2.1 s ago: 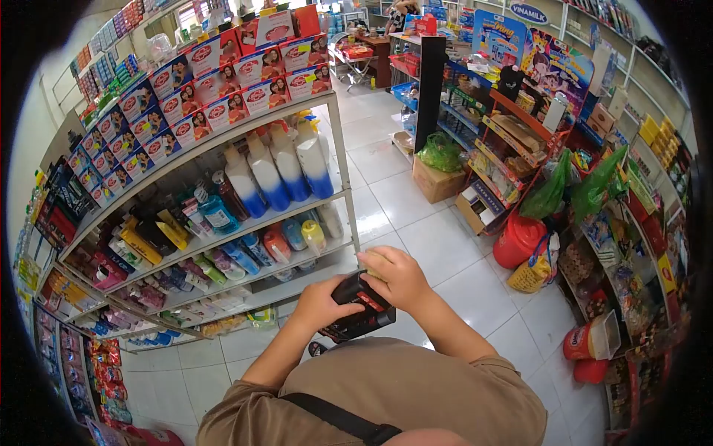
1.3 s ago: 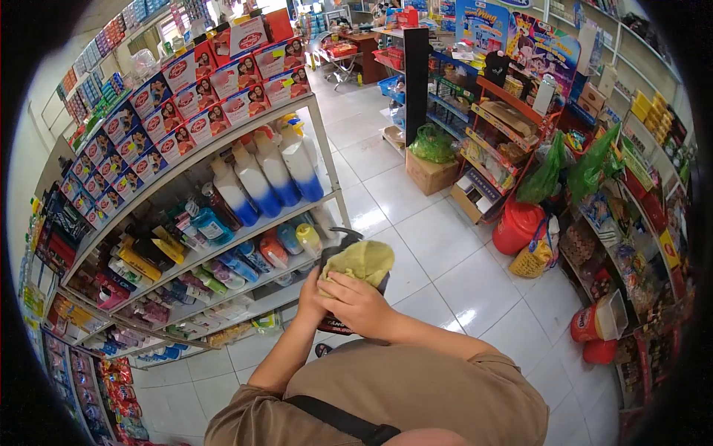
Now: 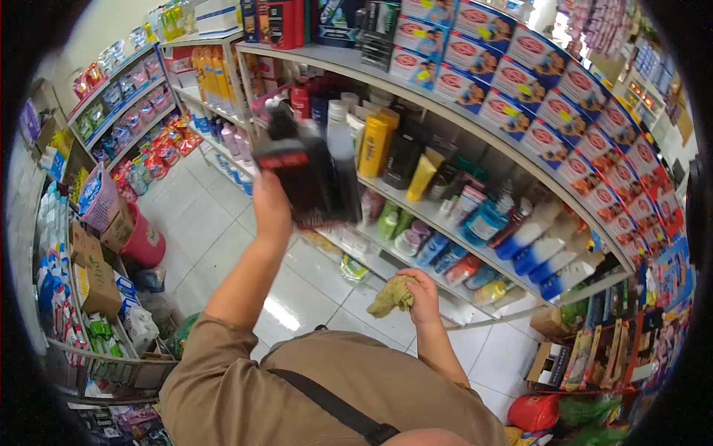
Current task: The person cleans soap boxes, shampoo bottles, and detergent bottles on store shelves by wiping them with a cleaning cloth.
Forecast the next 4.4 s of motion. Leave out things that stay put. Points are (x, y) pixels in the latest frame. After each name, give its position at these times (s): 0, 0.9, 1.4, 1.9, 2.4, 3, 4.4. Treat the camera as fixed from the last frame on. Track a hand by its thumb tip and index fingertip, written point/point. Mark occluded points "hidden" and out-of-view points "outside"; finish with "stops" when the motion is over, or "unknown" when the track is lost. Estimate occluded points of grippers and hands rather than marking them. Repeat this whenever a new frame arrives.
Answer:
yellow-green cleaning cloth: (391, 297) (356, 202) (320, 181) (301, 112) (316, 91) (303, 252) (252, 305)
black X-Men shampoo bottle pack: (306, 173) (339, 17) stops
red and black Romano bottle: (283, 22) (283, 22) (282, 19) (274, 85) (303, 127) (280, 254) (277, 270)
left hand: (264, 176)/(280, 156) outside (294, 34)/(263, 14) (265, 119)/(277, 78) (268, 144)/(312, 123) (247, 264)/(312, 246) (266, 270)/(289, 256)
right hand: (404, 285)/(397, 274) (362, 191)/(354, 187) (324, 173)/(320, 170) (301, 116)/(322, 108) (288, 120)/(309, 93) (284, 252)/(303, 238) (243, 304)/(252, 304)

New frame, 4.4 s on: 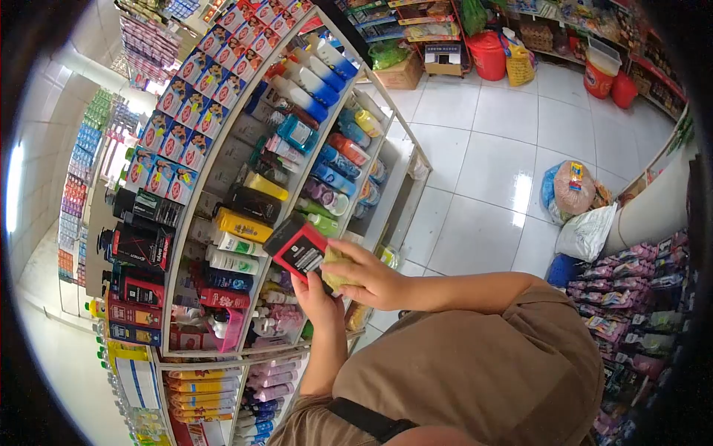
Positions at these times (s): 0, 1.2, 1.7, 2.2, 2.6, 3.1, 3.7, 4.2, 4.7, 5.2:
yellow-green cleaning cloth: (335, 269) (342, 269) (375, 283) (359, 263) (339, 252) (333, 258) (379, 214) (479, 137) (456, 100) (430, 80)
red and black Romano bottle: (303, 252) (300, 283) (186, 324) (139, 321) (134, 300) (137, 294) (140, 270) hidden hidden hidden
left hand: (312, 269)/(301, 252) (338, 290)/(288, 260) (182, 322)/(170, 327) (134, 334)/(131, 323) (130, 311)/(125, 309) (140, 298)/(129, 305) (307, 205)/(302, 198) (423, 202)/(419, 208) (386, 92)/(384, 96) (369, 102)/(359, 103)
right hand: (344, 285)/(327, 262) (335, 269)/(329, 250) (366, 271)/(356, 255) (350, 249)/(345, 240) (330, 240)/(327, 232) (325, 248)/(323, 239) (371, 203)/(370, 198) (475, 119)/(473, 119) (452, 89)/(450, 89) (425, 72)/(424, 73)

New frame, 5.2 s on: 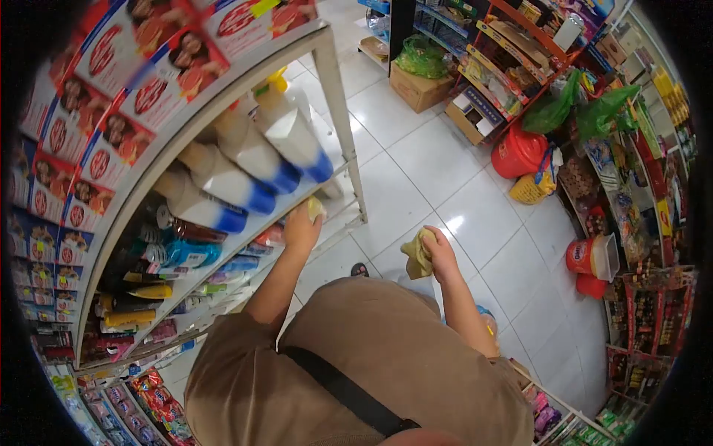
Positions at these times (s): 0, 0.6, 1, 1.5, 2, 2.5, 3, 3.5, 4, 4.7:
yellow-green cleaning cloth: (418, 255) (445, 173) (444, 170) (423, 179) (449, 166) (450, 163) (443, 190) (426, 266) (452, 330) (492, 329)
white Dove pump bottle: (330, 191) (320, 198) (313, 204) (394, 201) (453, 178) (428, 176) (445, 168) (392, 272) (438, 341) (424, 332)
left hand: (320, 216)/(309, 202) (324, 182)/(310, 175) (328, 199)/(317, 197) (404, 196)/(396, 195) (439, 170)/(430, 168) (417, 174)/(408, 177) (461, 166)/(444, 152) (403, 271)/(390, 269) (452, 389)/(438, 387) (459, 342)/(448, 326)
right hand: (424, 238)/(424, 228) (440, 158)/(432, 156) (437, 160)/(428, 158) (425, 174)/(406, 163) (445, 159)/(431, 165) (452, 173)/(440, 152) (423, 170)/(415, 175) (451, 269)/(423, 262) (468, 350)/(429, 338) (502, 340)/(486, 339)

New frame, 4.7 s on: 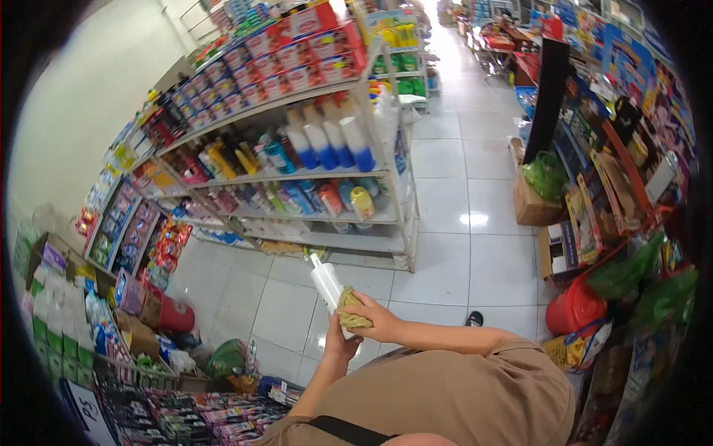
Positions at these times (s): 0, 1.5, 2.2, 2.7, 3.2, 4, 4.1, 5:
yellow-green cleaning cloth: (352, 310) (549, 117) (510, 95) (511, 119) (495, 150) (453, 211) (471, 217) (442, 158)
white Dove pump bottle: (330, 290) (516, 152) (499, 110) (486, 102) (471, 130) (370, 209) (369, 204) hidden
left hand: (336, 312)/(345, 304) (509, 154)/(509, 154) (503, 121)/(494, 115) (491, 111)/(489, 112) (494, 136)/(465, 139) (384, 205)/(367, 209) (385, 202)/(370, 205) (385, 214)/(374, 213)
right hand: (351, 333)/(341, 309) (545, 121)/(548, 109) (507, 104)/(507, 84) (516, 133)/(510, 118) (496, 161)/(479, 138) (447, 206)/(446, 203) (463, 211)/(464, 209) (434, 146)/(436, 156)

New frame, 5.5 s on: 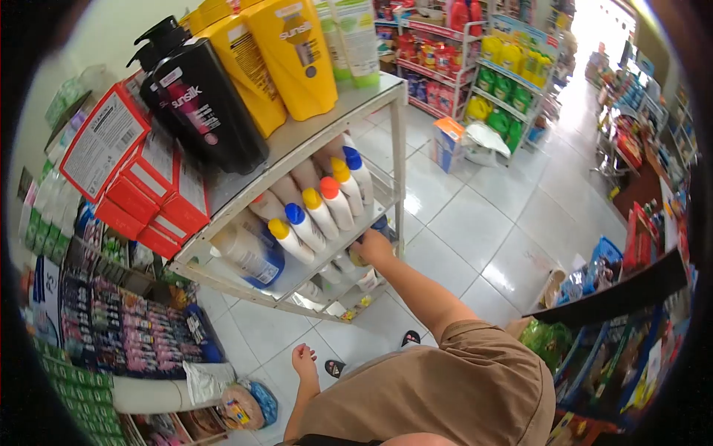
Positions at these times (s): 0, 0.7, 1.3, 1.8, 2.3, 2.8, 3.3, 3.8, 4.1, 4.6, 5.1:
yellow-green cleaning cloth: (358, 253) (342, 292) (317, 350) (273, 338) (266, 353) (269, 347) (290, 321) (295, 315) (308, 316) (287, 342) (291, 359)
blue Clear Men shampoo bottle: (373, 234) (373, 247) (331, 321) (244, 307) (239, 314) (243, 326) (284, 323) (257, 326) (255, 321) (290, 306) (274, 316)
left hand: (306, 348)/(305, 346) (323, 331)/(322, 326) (315, 355)/(325, 312) (232, 363)/(238, 309) (217, 379)/(216, 324) (211, 392)/(216, 333) (228, 371)/(267, 324) (213, 360)/(240, 312) (220, 359)/(247, 315) (270, 340)/(286, 307) (256, 367)/(282, 322)
right hand: (353, 246)/(360, 228) (378, 278)/(378, 263) (307, 334)/(303, 307) (282, 369)/(267, 347) (285, 378)/(261, 359) (257, 346)/(241, 319) (274, 317)/(259, 289) (311, 284)/(311, 284) (330, 311)/(333, 299) (306, 373)/(296, 341) (307, 375)/(294, 365)

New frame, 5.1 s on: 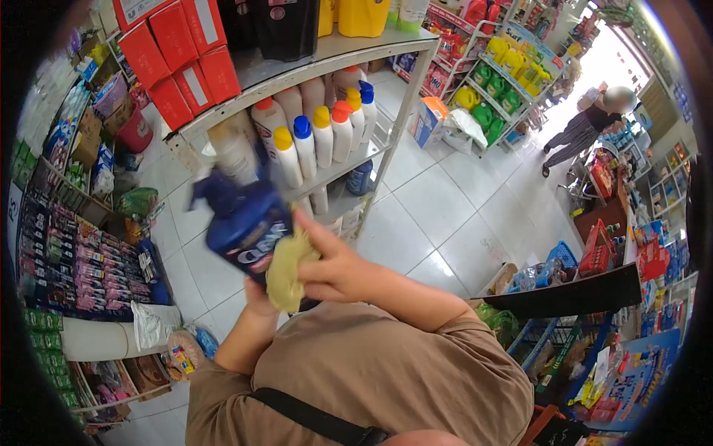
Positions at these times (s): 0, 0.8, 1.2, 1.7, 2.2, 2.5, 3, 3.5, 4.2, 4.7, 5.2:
yellow-green cleaning cloth: (289, 270) (144, 260) (135, 252) (141, 254) (146, 256) (158, 251) (168, 243) (161, 231) (117, 161) (118, 104) (144, 72)
blue Clear Men shampoo bottle: (256, 234) (116, 255) (111, 253) (122, 231) (112, 238) (160, 251) (331, 231) hidden hidden hidden hidden
left hand: (241, 282)/(273, 234) (106, 291)/(131, 228) (86, 269)/(114, 226) (118, 236)/(136, 221) (126, 225)/(144, 219) (153, 235)/(158, 227) (162, 224)/(169, 223) (155, 215)/(161, 215) (115, 152)/(120, 152) (117, 102)/(118, 103) (122, 73)/(124, 74)
right hand: (302, 292)/(293, 276) (155, 288)/(153, 274) (125, 254)/(124, 232) (104, 256)/(114, 202) (111, 261)/(94, 224) (163, 274)/(164, 233) (328, 227)/(352, 216) (351, 195)/(363, 189) (212, 205)/(221, 201) (136, 99)/(138, 100) (144, 70)/(147, 69)

